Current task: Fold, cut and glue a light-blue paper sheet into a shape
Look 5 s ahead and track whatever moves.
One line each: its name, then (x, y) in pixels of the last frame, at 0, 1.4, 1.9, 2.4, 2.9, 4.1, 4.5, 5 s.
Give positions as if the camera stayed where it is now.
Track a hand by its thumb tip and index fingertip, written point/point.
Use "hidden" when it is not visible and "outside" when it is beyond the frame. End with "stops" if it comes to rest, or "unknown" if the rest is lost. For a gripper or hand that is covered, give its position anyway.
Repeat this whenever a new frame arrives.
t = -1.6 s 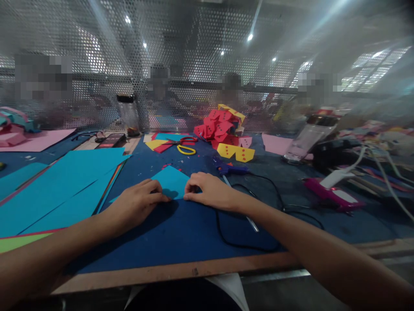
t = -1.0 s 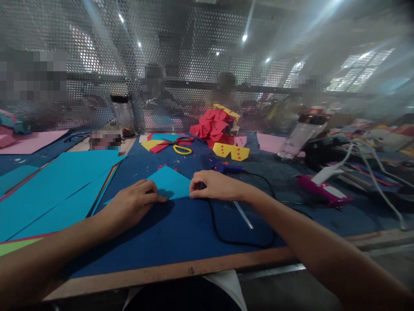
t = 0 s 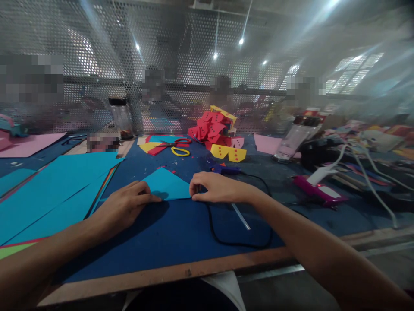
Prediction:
light-blue triangular paper sheet: (163, 184) (162, 184) (162, 184) (162, 184) (162, 185) (159, 177) stops
left hand: (147, 198)/(163, 200) (148, 200)/(161, 201) (148, 199)/(161, 201) (148, 200)/(161, 202) (149, 200)/(159, 202) (182, 194)/(181, 199) stops
right hand: (195, 199)/(194, 198) (195, 199)/(196, 198) (199, 198)/(199, 198) (204, 197)/(204, 197) (204, 196)/(204, 197) (197, 197)/(198, 197) stops

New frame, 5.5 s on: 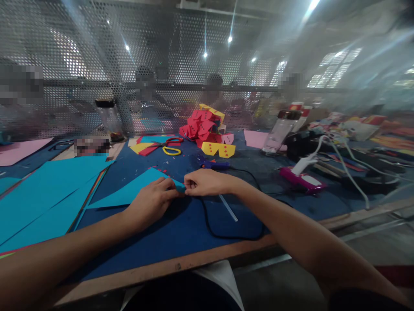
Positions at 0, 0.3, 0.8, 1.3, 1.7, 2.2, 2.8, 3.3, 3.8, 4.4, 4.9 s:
left hand: (172, 195)/(184, 196) (173, 194)/(184, 196) (173, 195)/(184, 197) (174, 193)/(179, 193) (170, 194)/(171, 196) (159, 195)/(158, 198) (141, 198)/(138, 201) (136, 198)/(133, 202) (138, 197)/(134, 201) (136, 196)/(133, 201) (134, 197)/(131, 200)
right hand: (189, 193)/(191, 192) (193, 193)/(195, 192) (202, 190)/(198, 191) (186, 193)/(184, 192) (179, 195)/(180, 194) (178, 196)/(180, 195) (178, 195)/(180, 195) (178, 195)/(181, 194) (170, 196)/(174, 195) (161, 198)/(166, 196) (157, 197)/(162, 196)

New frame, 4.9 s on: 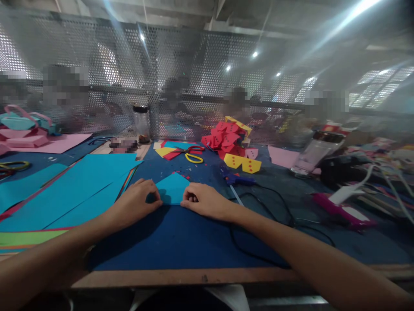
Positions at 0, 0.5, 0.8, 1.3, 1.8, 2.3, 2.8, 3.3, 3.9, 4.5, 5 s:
left hand: (162, 200)/(157, 202) (154, 200)/(149, 202) (148, 201)/(144, 203) (138, 201)/(135, 204) (131, 201)/(129, 204) (126, 201)/(125, 204) (125, 201)/(124, 204) (122, 201)/(122, 204) (152, 205)/(148, 204) (156, 200)/(150, 202) (155, 201)/(170, 205)

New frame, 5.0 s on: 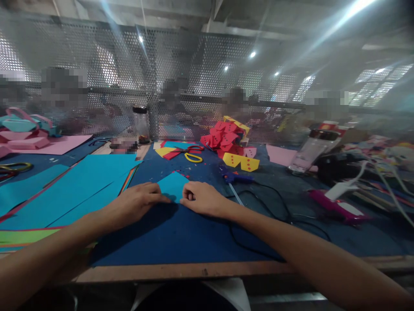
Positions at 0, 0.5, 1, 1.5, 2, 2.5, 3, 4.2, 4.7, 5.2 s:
right hand: (183, 201)/(186, 201) (186, 200)/(187, 201) (189, 201)/(189, 200) (186, 199)/(189, 199) (192, 202)/(190, 201) (200, 202)/(194, 200) (206, 200)/(199, 199) (209, 203)/(200, 199) (215, 201)/(203, 199) (221, 200)/(208, 199)

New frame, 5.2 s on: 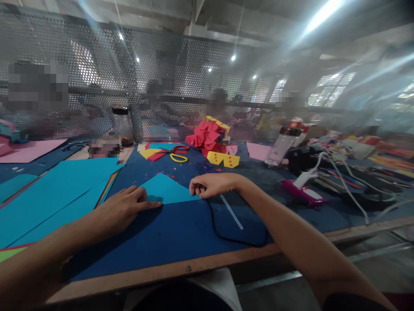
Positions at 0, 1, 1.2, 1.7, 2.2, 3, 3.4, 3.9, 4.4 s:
light-blue triangular paper sheet: (162, 188) (155, 186) stops
left hand: (140, 204)/(161, 204) (139, 203)/(158, 204) (138, 203)/(157, 204) (151, 201)/(149, 204) (155, 200)/(149, 203) (148, 201)/(145, 204) (144, 201)/(139, 204) (139, 201)/(133, 204) (134, 202)/(126, 204)
right hand: (204, 196)/(193, 196) (164, 200)/(161, 199) stops

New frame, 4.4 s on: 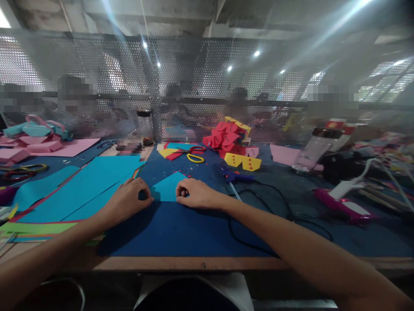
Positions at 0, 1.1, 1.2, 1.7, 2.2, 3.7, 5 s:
left hand: (153, 197)/(147, 199) (141, 196)/(139, 197) (140, 197)/(139, 196) (131, 197)/(137, 194) (139, 193)/(144, 194) (167, 196)/(166, 200) (170, 196)/(165, 199)
right hand: (180, 200)/(179, 199) (180, 199)/(179, 198) (180, 199)/(179, 198) (180, 199)/(179, 198) (179, 197)/(178, 198) (188, 201)/(189, 199) (189, 197)/(193, 198)

